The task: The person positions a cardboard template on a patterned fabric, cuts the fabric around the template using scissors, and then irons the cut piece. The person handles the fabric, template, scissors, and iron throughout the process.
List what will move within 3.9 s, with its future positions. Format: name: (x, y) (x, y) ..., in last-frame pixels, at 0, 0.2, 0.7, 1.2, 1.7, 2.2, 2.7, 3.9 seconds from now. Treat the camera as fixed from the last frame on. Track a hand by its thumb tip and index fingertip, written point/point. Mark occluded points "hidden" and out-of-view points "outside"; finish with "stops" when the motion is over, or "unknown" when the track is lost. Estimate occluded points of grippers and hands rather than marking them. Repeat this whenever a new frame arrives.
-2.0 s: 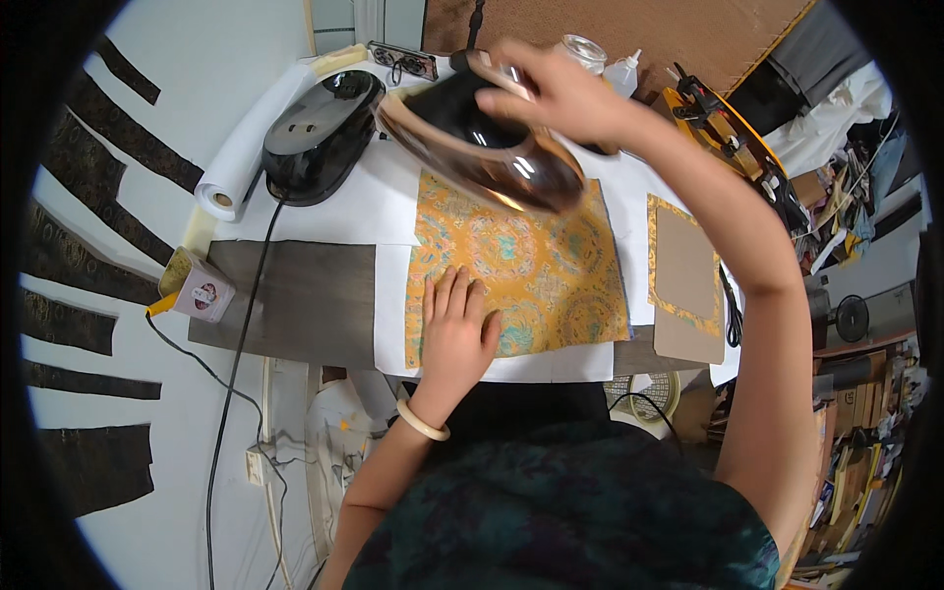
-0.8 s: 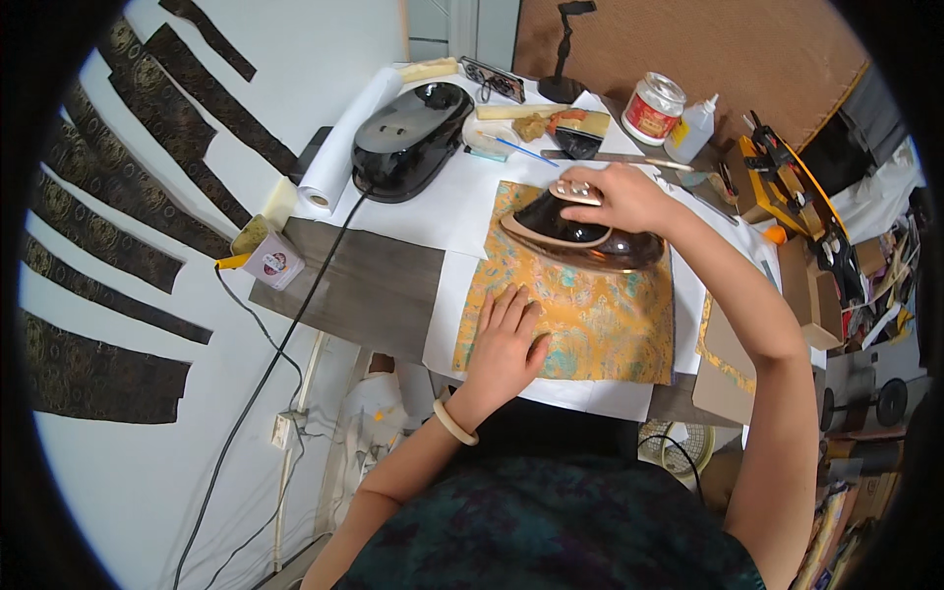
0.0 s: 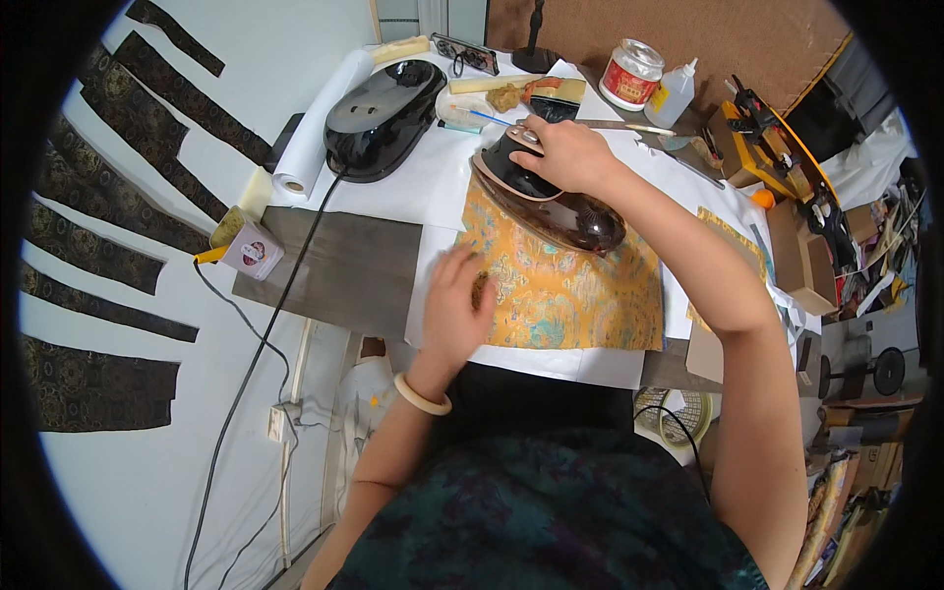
black and copper cordless iron: (543, 196) (542, 216) (532, 229) (540, 225) (532, 226) (505, 260) (503, 283) (625, 315)
left hand: (489, 283)/(482, 259) (459, 277)/(453, 244) (444, 252)/(444, 222) (493, 266)/(493, 232) (424, 305)/(418, 282) (402, 312)/(403, 297) (411, 301)/(411, 291) (524, 309)/(514, 262)
right hand: (517, 159)/(536, 132) (523, 172)/(540, 158) (511, 194)/(520, 167) (519, 187)/(532, 163) (510, 203)/(500, 164) (501, 262)/(461, 230) (492, 292)/(504, 249) (631, 326)/(644, 293)

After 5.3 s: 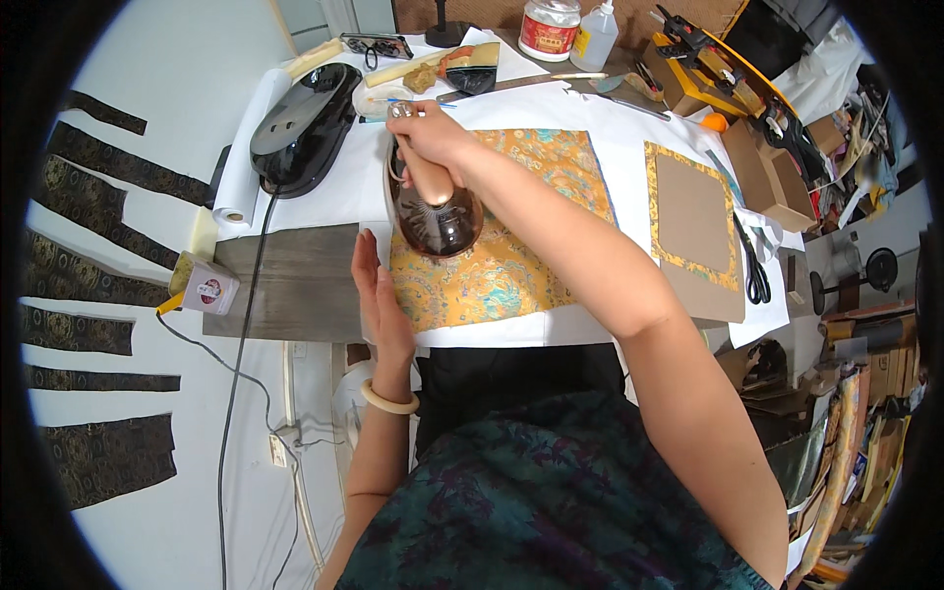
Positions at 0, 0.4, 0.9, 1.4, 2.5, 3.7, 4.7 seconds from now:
black and copper cordless iron: (431, 189) (451, 175) (456, 175) (437, 180) (467, 189) (483, 189) (523, 190)
left hand: (383, 269)/(364, 234) (432, 273)/(416, 244) (437, 275)/(429, 253) (417, 271)/(388, 240) (348, 207)/(356, 175) (425, 168)/(428, 151) (452, 184)/(452, 155)
right hand: (385, 123)/(406, 112) (408, 114)/(421, 113) (413, 115)/(425, 113) (399, 114)/(418, 106) (438, 123)/(461, 107) (472, 168)/(476, 124) (512, 172)/(518, 133)

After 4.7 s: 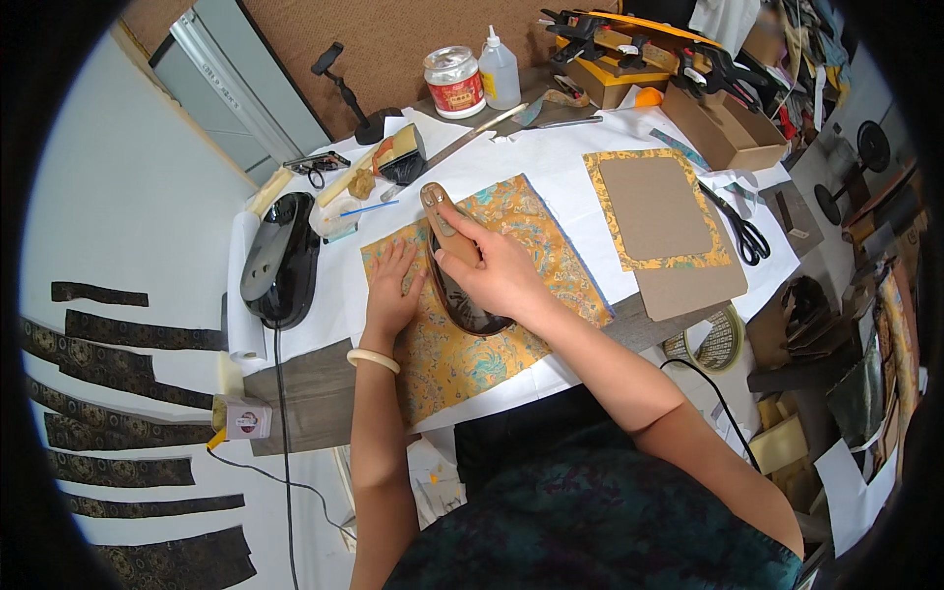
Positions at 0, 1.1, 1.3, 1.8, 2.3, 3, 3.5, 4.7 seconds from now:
black and copper cordless iron: (466, 268) (503, 253) (503, 252) (541, 231) (556, 242) (523, 250) (535, 290) (589, 292)
left hand: (421, 272)/(413, 245) (422, 273)/(413, 247) (420, 274)/(412, 247) (422, 275)/(412, 248) (409, 281)/(392, 253) stops
right hand: (447, 259)/(445, 216) (485, 238)/(498, 195) (486, 238)/(499, 193) (536, 215)/(545, 179) (567, 229)/(577, 190) (514, 236)/(521, 205) (535, 283)/(547, 248) (612, 264)/(607, 227)

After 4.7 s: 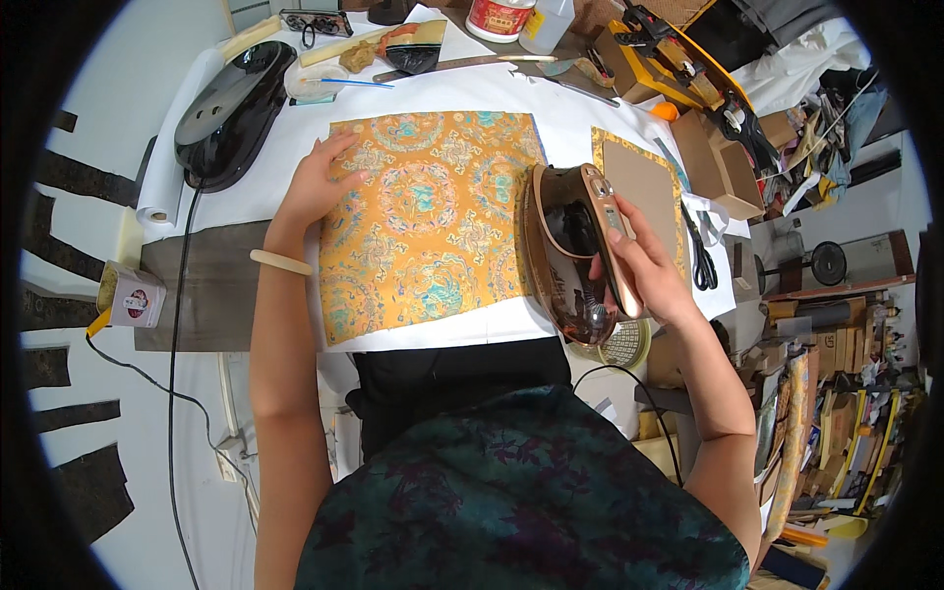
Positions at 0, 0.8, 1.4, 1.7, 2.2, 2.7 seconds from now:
black and copper cordless iron: (572, 251) (547, 253) (531, 253) (528, 252) (492, 254) (493, 255)
right hand: (612, 232)/(609, 198) (586, 264)/(589, 211) (573, 282)/(591, 218) (558, 285)/(581, 220) (515, 295)/(545, 218) (524, 304)/(550, 233)

